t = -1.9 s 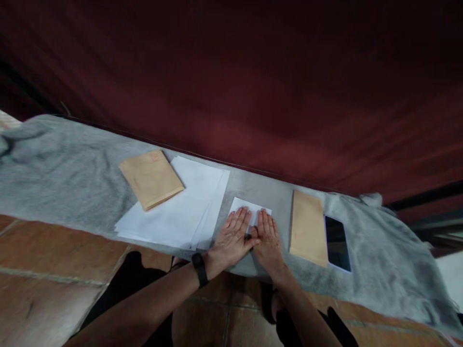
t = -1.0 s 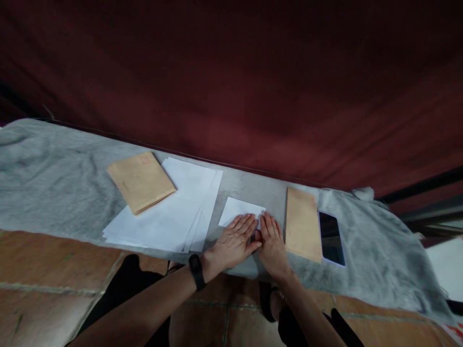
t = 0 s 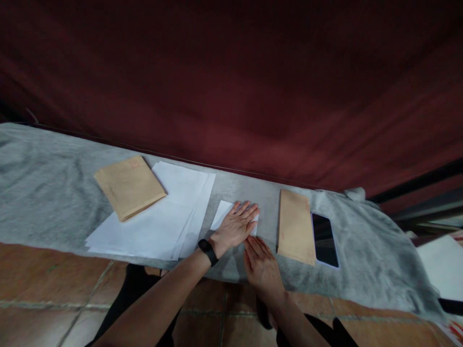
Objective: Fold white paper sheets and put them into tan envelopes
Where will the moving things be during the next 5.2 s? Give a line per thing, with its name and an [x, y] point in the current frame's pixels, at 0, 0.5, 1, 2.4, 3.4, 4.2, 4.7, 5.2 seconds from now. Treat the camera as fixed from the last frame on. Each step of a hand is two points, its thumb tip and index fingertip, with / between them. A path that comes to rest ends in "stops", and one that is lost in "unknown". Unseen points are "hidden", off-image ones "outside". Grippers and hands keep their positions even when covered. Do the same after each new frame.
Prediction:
folded white paper sheet: [233, 214] [236, 216] [235, 219] [240, 224] [241, 225] [236, 227] stops
left hand: [255, 224]/[260, 212] [243, 237]/[248, 221] [237, 241]/[233, 216] [224, 208]/[225, 200] [238, 236]/[242, 221] [237, 242]/[232, 218] [233, 242]/[226, 216] [231, 239]/[225, 215]
right hand: [249, 253]/[242, 240] [251, 238]/[246, 227] [245, 232]/[252, 214] [260, 216]/[257, 220] [252, 224]/[252, 214] [241, 237]/[247, 219] [243, 238]/[255, 219] [241, 238]/[253, 219]

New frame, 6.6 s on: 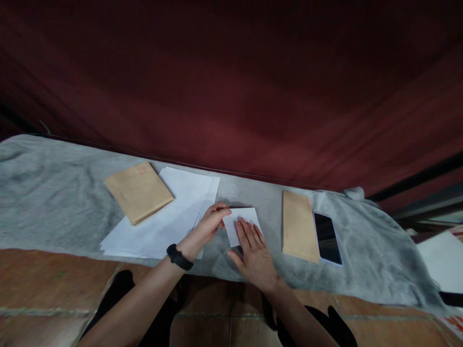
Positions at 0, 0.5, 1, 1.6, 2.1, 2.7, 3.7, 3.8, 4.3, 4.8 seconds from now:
tan envelope: [141, 192] [141, 192] [140, 192] [157, 200] [214, 217] [218, 230] [227, 231] [228, 230] [226, 228] [226, 224]
left hand: [232, 211]/[230, 212] [238, 220]/[237, 208] [185, 203]/[186, 198] [185, 216]/[189, 212] [240, 250]/[246, 244] [234, 261]/[247, 221] [239, 251]/[251, 217] [239, 250]/[251, 216] [240, 247]/[248, 213] [235, 244]/[243, 208]
right hand: [235, 250]/[237, 223] [267, 217]/[265, 214] [258, 227]/[259, 231] [255, 227]/[254, 217] [240, 238]/[236, 234] [251, 240]/[247, 231] [260, 227]/[257, 218] [261, 226]/[259, 216] [262, 223]/[261, 219] unknown

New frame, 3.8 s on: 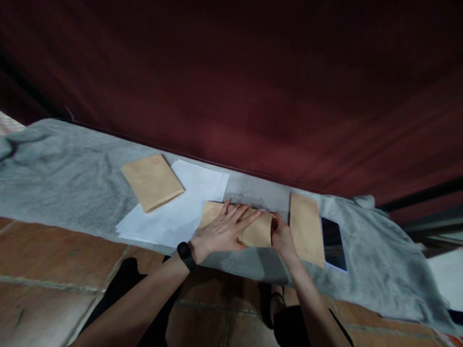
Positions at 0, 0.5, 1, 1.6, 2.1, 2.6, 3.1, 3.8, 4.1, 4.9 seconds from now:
folded white paper sheet: [261, 218] [261, 218] [261, 218] [256, 226] [273, 206] [272, 212] [272, 214] [271, 216] hidden hidden
tan envelope: [237, 225] [237, 222] [238, 219] [219, 212] [216, 210] [218, 209] [243, 216] [240, 216] [244, 218] [258, 201]
left hand: [245, 245]/[259, 213] [246, 243]/[257, 210] [242, 239]/[252, 205] [220, 233]/[231, 198] [218, 231]/[227, 195] [221, 227]/[229, 192] [238, 238]/[249, 202] [236, 236]/[249, 203] [236, 237]/[251, 206] [249, 220]/[246, 219]

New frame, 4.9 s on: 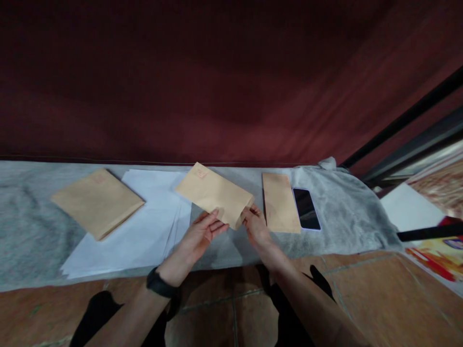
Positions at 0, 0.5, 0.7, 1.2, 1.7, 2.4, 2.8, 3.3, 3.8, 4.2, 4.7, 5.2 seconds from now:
tan envelope: [215, 195] [222, 201] [225, 207] stops
left hand: [219, 215]/[217, 214] [213, 221]/[215, 212] [213, 225]/[215, 215] [234, 236]/[235, 219] [235, 252]/[243, 234] [226, 246]/[236, 233] [224, 216]/[229, 204] [236, 205]/[240, 194] [237, 215]/[243, 204] [230, 231]/[237, 218] [218, 235]/[223, 218] [213, 235]/[213, 217]
right hand: [242, 208]/[240, 205] [245, 219]/[242, 213] [242, 227]/[240, 218] [234, 214]/[230, 205] [229, 197]/[233, 184] [230, 216]/[229, 200] [225, 245]/[222, 223] [228, 254]/[219, 248] [229, 248]/[223, 247] [232, 239]/[224, 240] [224, 256]/[218, 239] [227, 269]/[235, 238]

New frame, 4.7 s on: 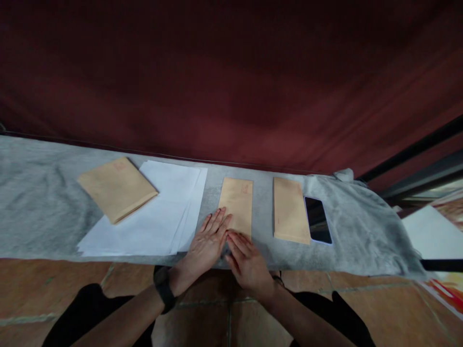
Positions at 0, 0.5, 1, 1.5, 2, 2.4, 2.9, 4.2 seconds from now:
tan envelope: [235, 207] [235, 209] [234, 209] [240, 196] [241, 202] [236, 209] stops
left hand: [225, 233]/[231, 217] [220, 233]/[221, 215] [222, 231]/[217, 205] [227, 218]/[231, 206] [246, 232]/[246, 225] [227, 239]/[226, 230] [229, 240]/[221, 238] [249, 224]/[255, 209]
right hand: [229, 256]/[225, 238] [231, 269]/[242, 239] [235, 248]/[240, 238] [248, 226]/[244, 213] [254, 220]/[240, 222] [260, 224]/[260, 216] [231, 257]/[222, 242] [254, 232]/[240, 256]

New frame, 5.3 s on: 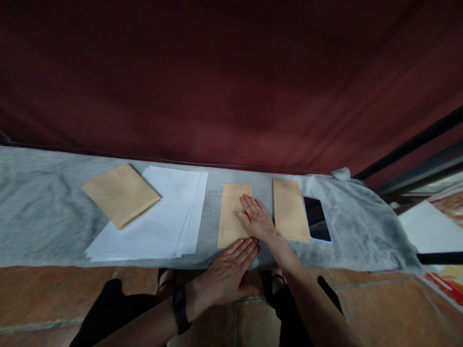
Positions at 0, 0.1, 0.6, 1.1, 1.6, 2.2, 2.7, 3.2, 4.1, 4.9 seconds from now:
left hand: [258, 294]/[260, 249] [259, 297]/[260, 252] [254, 299]/[257, 261] [254, 299]/[259, 258] [254, 298]/[259, 258] [250, 297]/[259, 262] [233, 248]/[242, 233] [224, 225]/[220, 217] [236, 233]/[237, 221] [235, 215]/[238, 204]
right hand: [242, 214]/[241, 199] [242, 211]/[242, 195] [229, 241]/[220, 227] [237, 215]/[236, 200] [239, 213]/[241, 197] [239, 229]/[238, 210] [236, 249]/[235, 224] [233, 250]/[233, 226] [264, 220]/[264, 208] [231, 261]/[222, 246]

